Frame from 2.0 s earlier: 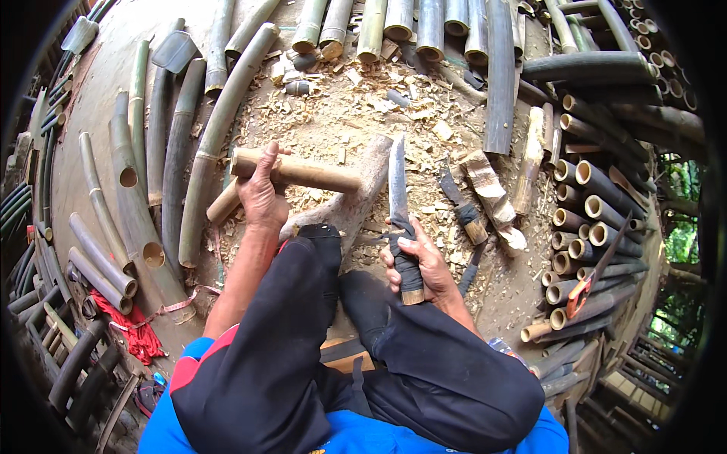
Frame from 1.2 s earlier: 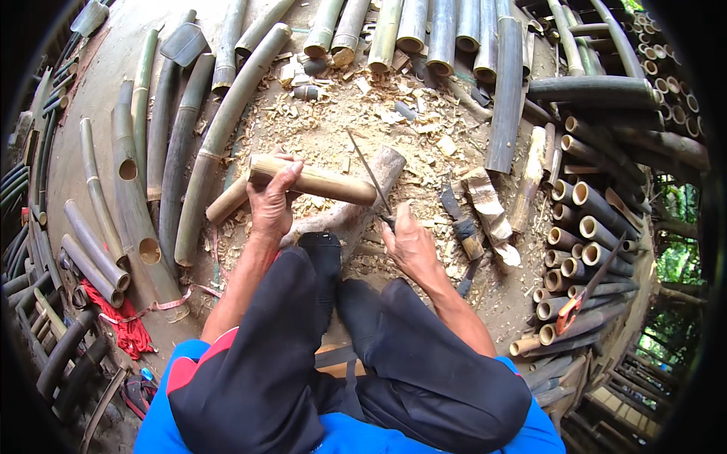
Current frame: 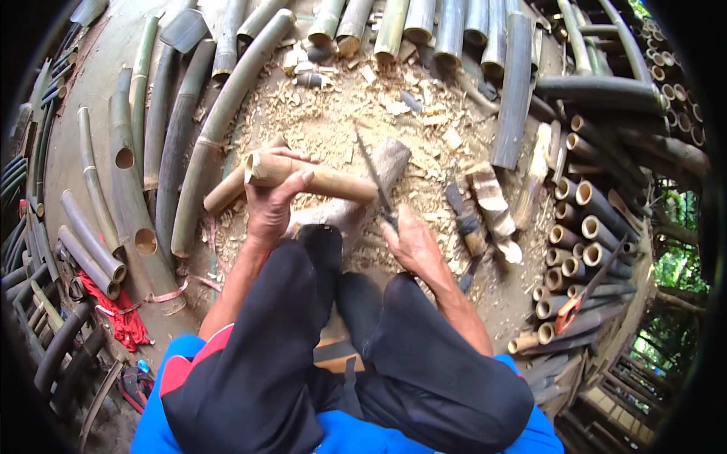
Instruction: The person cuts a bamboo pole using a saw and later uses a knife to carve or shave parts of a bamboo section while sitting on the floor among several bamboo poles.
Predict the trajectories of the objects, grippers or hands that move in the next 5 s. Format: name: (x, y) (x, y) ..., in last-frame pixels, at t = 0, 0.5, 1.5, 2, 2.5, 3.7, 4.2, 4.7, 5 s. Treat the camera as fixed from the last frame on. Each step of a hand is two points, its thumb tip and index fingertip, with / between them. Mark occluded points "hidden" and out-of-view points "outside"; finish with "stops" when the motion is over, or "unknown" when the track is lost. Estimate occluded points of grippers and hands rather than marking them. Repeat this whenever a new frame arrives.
long knife with black-wrapped handle: (378, 185) (376, 167) (394, 172) (387, 179) (375, 171) (382, 179) (387, 164) (386, 157) (374, 172)
left hand: (304, 176)/(289, 150) (305, 171)/(287, 153) (300, 156)/(289, 144) (302, 169)/(291, 147) (304, 164)/(293, 145) (300, 166)/(291, 140) (281, 162)/(273, 146) (296, 166)/(281, 148) (299, 169)/(286, 151)

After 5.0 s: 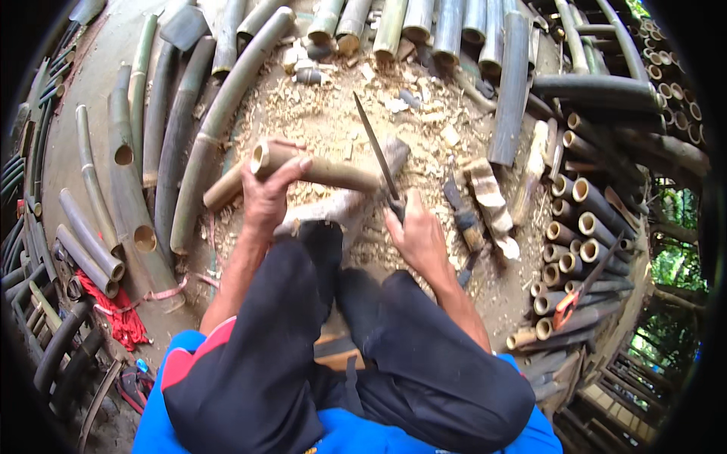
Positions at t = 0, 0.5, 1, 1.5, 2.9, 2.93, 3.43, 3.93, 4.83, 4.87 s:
tan bamboo section with a node: (316, 169) (324, 169) (332, 179) (330, 176) hidden hidden (259, 129) stops
smooth brown bamboo tube: (232, 184) (232, 184) (232, 184) (232, 184) (266, 137) (267, 134) (326, 160) (322, 159) (328, 159) (334, 157)
long knife with black-wrapped handle: (383, 167) (395, 156) (400, 199) (391, 179) (392, 172) (387, 170) (392, 173) (388, 160) (411, 176) (402, 177)
left hand: (309, 161)/(296, 142) (311, 166)/(297, 140) (315, 189)/(307, 154) (315, 184)/(301, 156) (273, 140)/(263, 112) (273, 133)/(266, 105) (299, 132)/(289, 126) (305, 140)/(293, 130) (317, 148)/(301, 129) (321, 147)/(305, 128)

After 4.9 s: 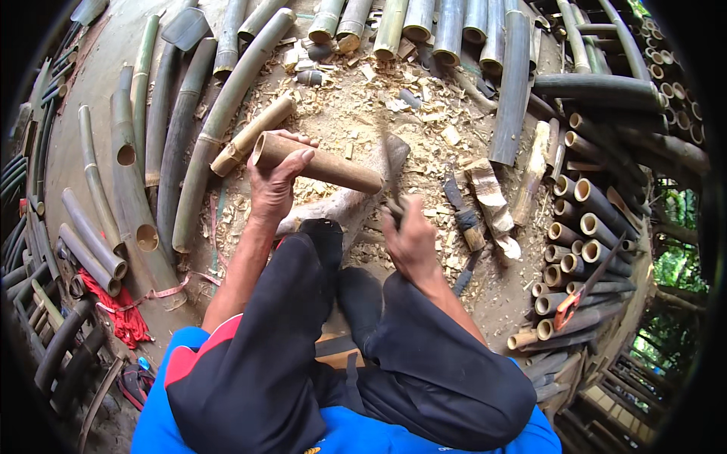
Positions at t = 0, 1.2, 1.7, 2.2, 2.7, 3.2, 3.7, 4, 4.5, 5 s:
long knife with black-wrapped handle: (391, 179) (396, 187) (380, 179) (378, 170) (383, 151) (405, 156) (383, 167) (398, 148) (410, 170) (381, 171)
left hand: (309, 153)/(294, 135) (300, 157)/(287, 142) (298, 170)/(287, 146) (304, 164)/(294, 147) (309, 167)/(294, 143) (295, 156)/(279, 146) (315, 156)/(296, 142) (299, 174)/(287, 149) (301, 163)/(283, 144) (311, 163)/(293, 143)
right hand: (385, 214)/(398, 206) (386, 208)/(401, 202) (390, 216)/(404, 210) (388, 221)/(403, 215) (382, 211)/(401, 205) (390, 210)/(410, 197) (389, 201)/(402, 197) (390, 206)/(409, 187) (392, 212)/(407, 197) (385, 206)/(401, 199)

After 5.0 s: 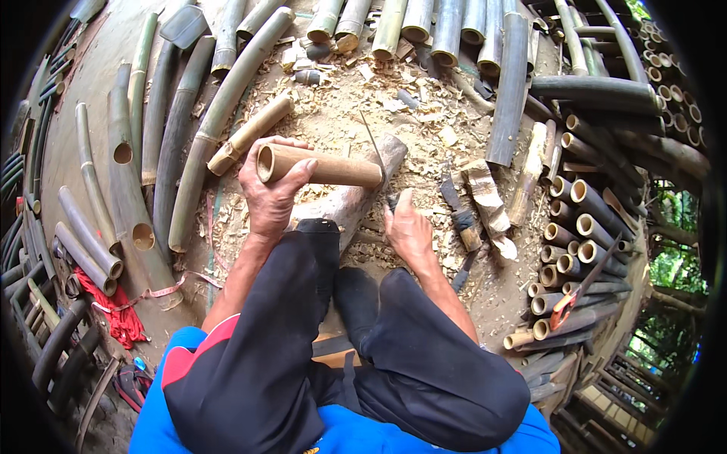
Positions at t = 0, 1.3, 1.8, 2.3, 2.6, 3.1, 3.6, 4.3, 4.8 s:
smooth brown bamboo tube: (320, 168) (323, 192) (305, 178) (295, 141) (319, 158) (310, 163) stops
long knife with black-wrapped handle: (382, 170) (391, 209) (385, 185) (384, 183) (391, 179) (373, 173) (386, 155) (383, 176) (375, 164)
left hand: (312, 161)/(293, 142) (303, 207)/(292, 175) (298, 190)/(296, 153) (290, 128)/(281, 102) (297, 138)/(284, 131) (289, 140)/(279, 136) (301, 148)/(289, 136) (301, 167)/(288, 143) (304, 159)/(292, 142)
right hand: (385, 206)/(401, 199) (388, 223)/(402, 220) (383, 222)/(396, 218) (381, 222)/(394, 217) (389, 221)/(401, 212) (381, 222)/(394, 211) (390, 209)/(407, 204) (393, 213)/(406, 205) (385, 214)/(401, 207)

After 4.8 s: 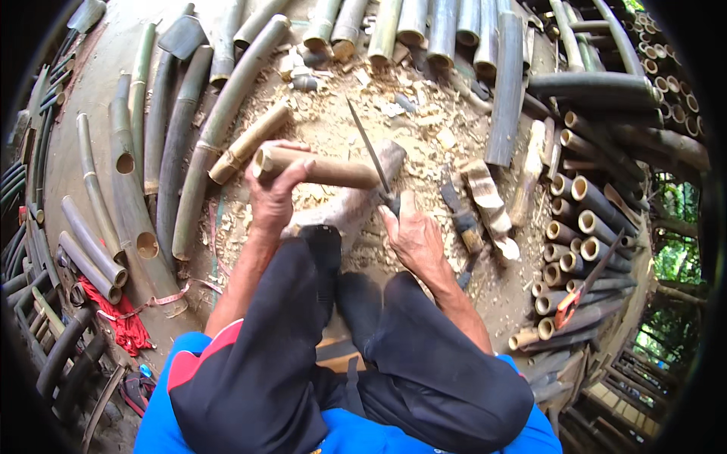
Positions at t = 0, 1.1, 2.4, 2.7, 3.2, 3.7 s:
smooth brown bamboo tube: (316, 169) (325, 168) (318, 175) (323, 180) (320, 181) (313, 191)
long knife with black-wrapped handle: (377, 166) (386, 169) (387, 180) (414, 172) (404, 201) (379, 182)
left hand: (306, 162)/(294, 145) (320, 157)/(303, 145) (306, 168)/(290, 153) (307, 178)/(294, 156) (305, 189)/(291, 161) (301, 219)/(290, 175)

